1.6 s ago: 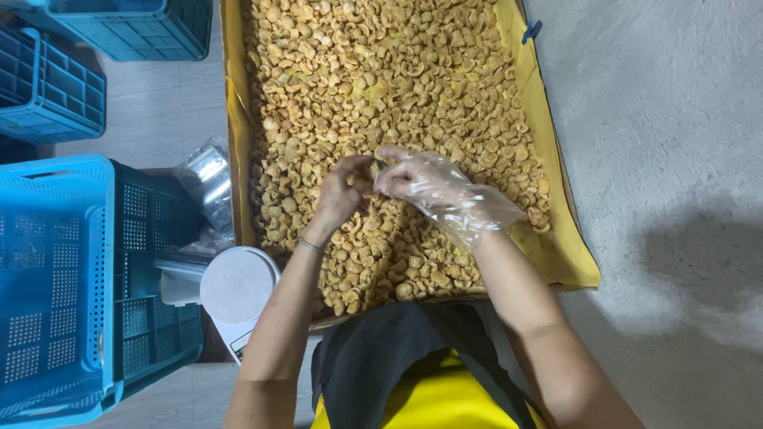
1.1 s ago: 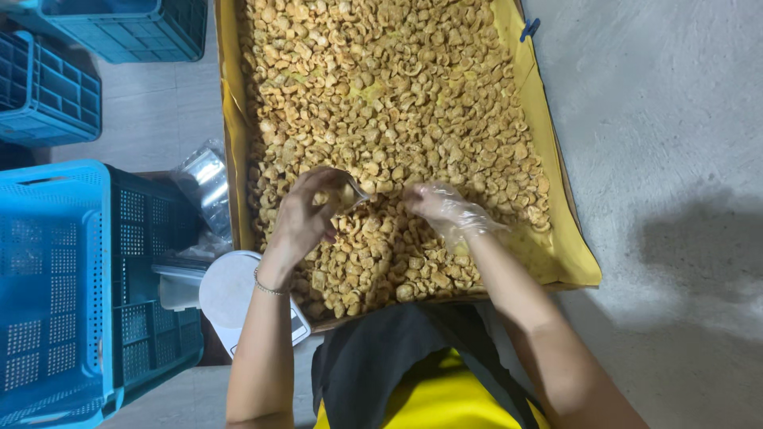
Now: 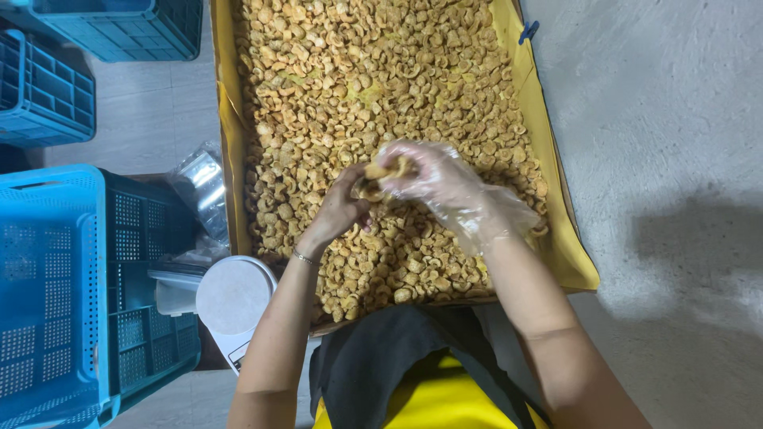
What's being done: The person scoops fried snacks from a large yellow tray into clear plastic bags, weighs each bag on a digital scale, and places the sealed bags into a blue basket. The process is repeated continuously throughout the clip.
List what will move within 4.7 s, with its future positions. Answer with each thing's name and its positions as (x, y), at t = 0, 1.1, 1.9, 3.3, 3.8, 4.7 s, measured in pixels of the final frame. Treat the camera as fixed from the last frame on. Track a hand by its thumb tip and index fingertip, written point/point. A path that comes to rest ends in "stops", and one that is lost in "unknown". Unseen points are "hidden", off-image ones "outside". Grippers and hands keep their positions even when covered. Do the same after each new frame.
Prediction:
clear plastic snack bag: (373, 191) (364, 198) (374, 193) (146, 323) (139, 327) (278, 139)
left hand: (368, 205)/(371, 164) (352, 213)/(361, 181) (366, 201)/(370, 168) (120, 334)/(105, 308) (122, 359)/(44, 340) (225, 104)/(217, 118)
right hand: (378, 184)/(369, 166) (442, 240)/(443, 222) (389, 191)/(378, 159) (223, 258)/(212, 249) (247, 238)/(241, 229) (355, 155)/(335, 158)

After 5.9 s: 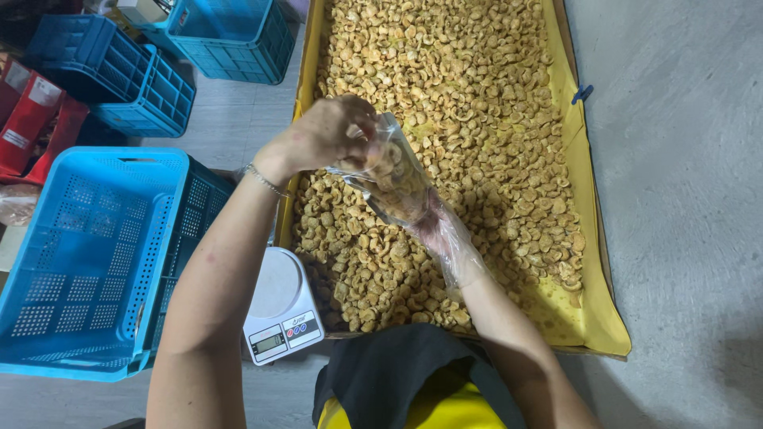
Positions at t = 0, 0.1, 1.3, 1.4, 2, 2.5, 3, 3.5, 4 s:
clear plastic snack bag: (389, 173) (390, 172) (394, 174) (390, 177) (382, 183) (388, 181) (390, 170) (394, 264) (396, 282)
left hand: (369, 155)/(374, 144) (358, 135)/(364, 123) (364, 167)/(366, 160) (377, 162)/(383, 161) (372, 160)/(370, 162) (370, 152)/(376, 148) (384, 151)/(378, 149) (386, 218)/(373, 221) (378, 239)/(388, 227)
right hand: (431, 193)/(408, 178) (437, 193)/(413, 179) (429, 198)/(406, 180) (426, 199)/(399, 181) (426, 203)/(402, 182) (431, 205)/(407, 183) (418, 204)/(391, 191) (411, 209)/(405, 196) (399, 223)/(396, 214)

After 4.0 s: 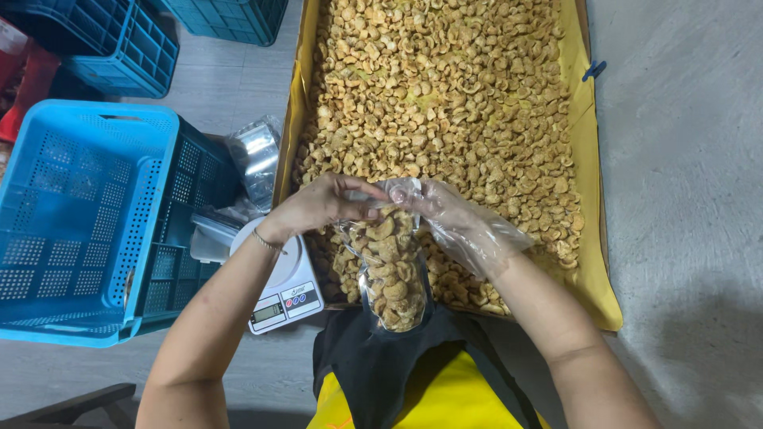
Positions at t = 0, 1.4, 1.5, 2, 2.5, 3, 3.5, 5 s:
clear plastic snack bag: (391, 262) (388, 265) (387, 267) (382, 269) (386, 275) (388, 269) (394, 269) (337, 270)
left hand: (373, 217)/(383, 205) (373, 214)/(374, 211) (370, 218)/(367, 226) (349, 204)/(372, 217) (367, 244)/(379, 249) (370, 192)/(363, 226) (374, 211)/(373, 203) (294, 233)/(308, 225)
right hand: (395, 200)/(391, 191) (386, 218)/(380, 197) (389, 222)/(382, 202) (392, 236)/(389, 208) (397, 236)/(394, 207) (406, 212)/(394, 207) (405, 225)/(411, 203) (325, 211)/(321, 208)

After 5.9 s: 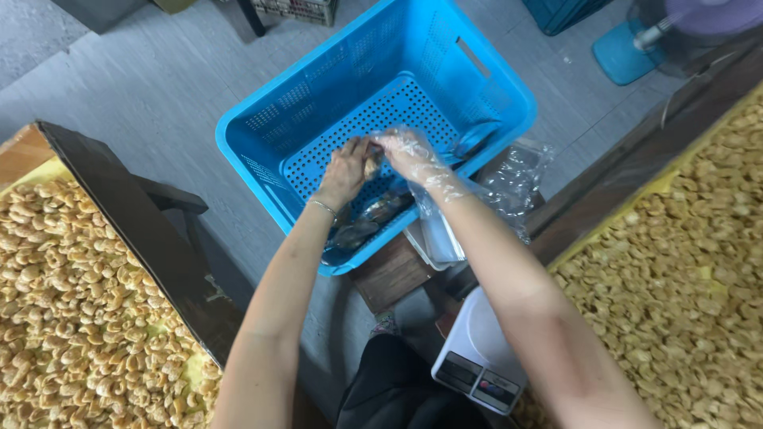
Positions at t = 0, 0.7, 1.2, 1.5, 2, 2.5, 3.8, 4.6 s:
clear plastic snack bag: (373, 164) (380, 193) (380, 193) (380, 193) (380, 193) (380, 193) (380, 193) hidden
clear plastic snack bag: hidden hidden hidden (449, 215) (451, 218) (450, 221) (440, 219) (658, 325)
left hand: (362, 166)/(367, 135) (374, 181)/(365, 175) (465, 209)/(460, 206) (454, 214)/(442, 208) (434, 217)/(426, 218) (433, 219)/(428, 212) (446, 228)/(440, 217) (648, 354)/(637, 346)
right hand: (385, 145)/(371, 140) (394, 169)/(378, 158) (488, 194)/(484, 188) (477, 209)/(471, 204) (476, 215)/(469, 205) (498, 217)/(493, 206) (432, 219)/(438, 220) (684, 360)/(663, 358)

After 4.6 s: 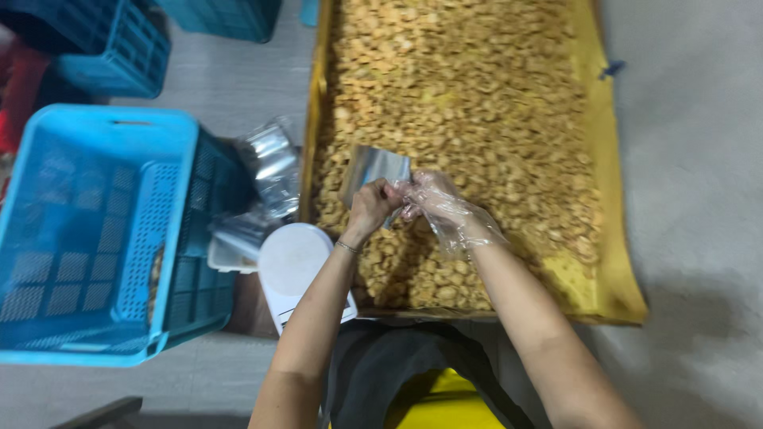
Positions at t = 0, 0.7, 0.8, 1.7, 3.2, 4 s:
clear plastic snack bag: (377, 179) (441, 178) (435, 185) (422, 169) (455, 176) (423, 175)
left hand: (402, 199)/(392, 201) (439, 200)/(443, 200) (435, 197)/(439, 197) (367, 156)/(360, 146) (390, 171)/(392, 179) (393, 179)/(417, 156)
right hand: (399, 184)/(400, 194) (453, 201)/(450, 202) (448, 200)/(447, 205) (437, 175)/(433, 168) (506, 176)/(507, 166) (407, 282)/(413, 237)

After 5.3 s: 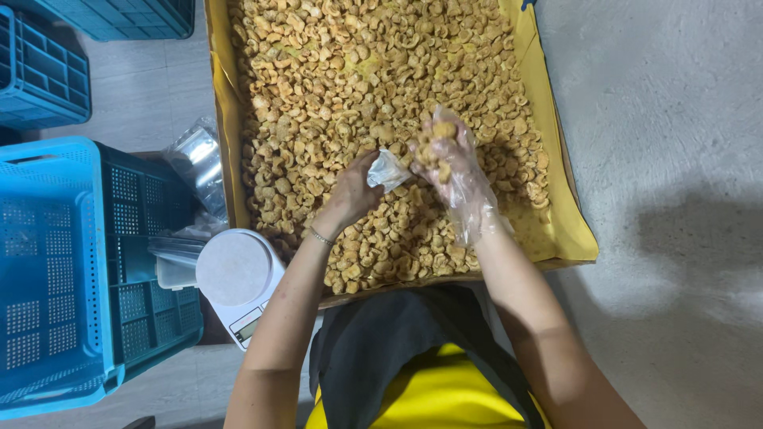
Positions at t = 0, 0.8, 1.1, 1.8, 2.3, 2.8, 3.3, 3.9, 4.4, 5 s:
clear plastic snack bag: (387, 172) (403, 168) (389, 170) (386, 167) (410, 165) (412, 166) (351, 177) (360, 173) (388, 174) (385, 176)
left hand: (380, 189)/(376, 152) (385, 175)/(390, 144) (378, 168)/(389, 139) (365, 183)/(372, 144) (403, 176)/(401, 137) (394, 170)/(403, 139) (338, 187)/(348, 162) (338, 192)/(349, 151) (375, 192)/(381, 152) (377, 177)/(385, 154)
right hand: (428, 145)/(430, 113) (407, 110)/(409, 93) (495, 172)/(505, 168) (427, 191)/(427, 175) (439, 115)/(427, 114) (442, 99)/(446, 86) (422, 201)/(421, 200) (410, 234)/(411, 224) (430, 146)/(434, 119) (388, 163)/(375, 140)

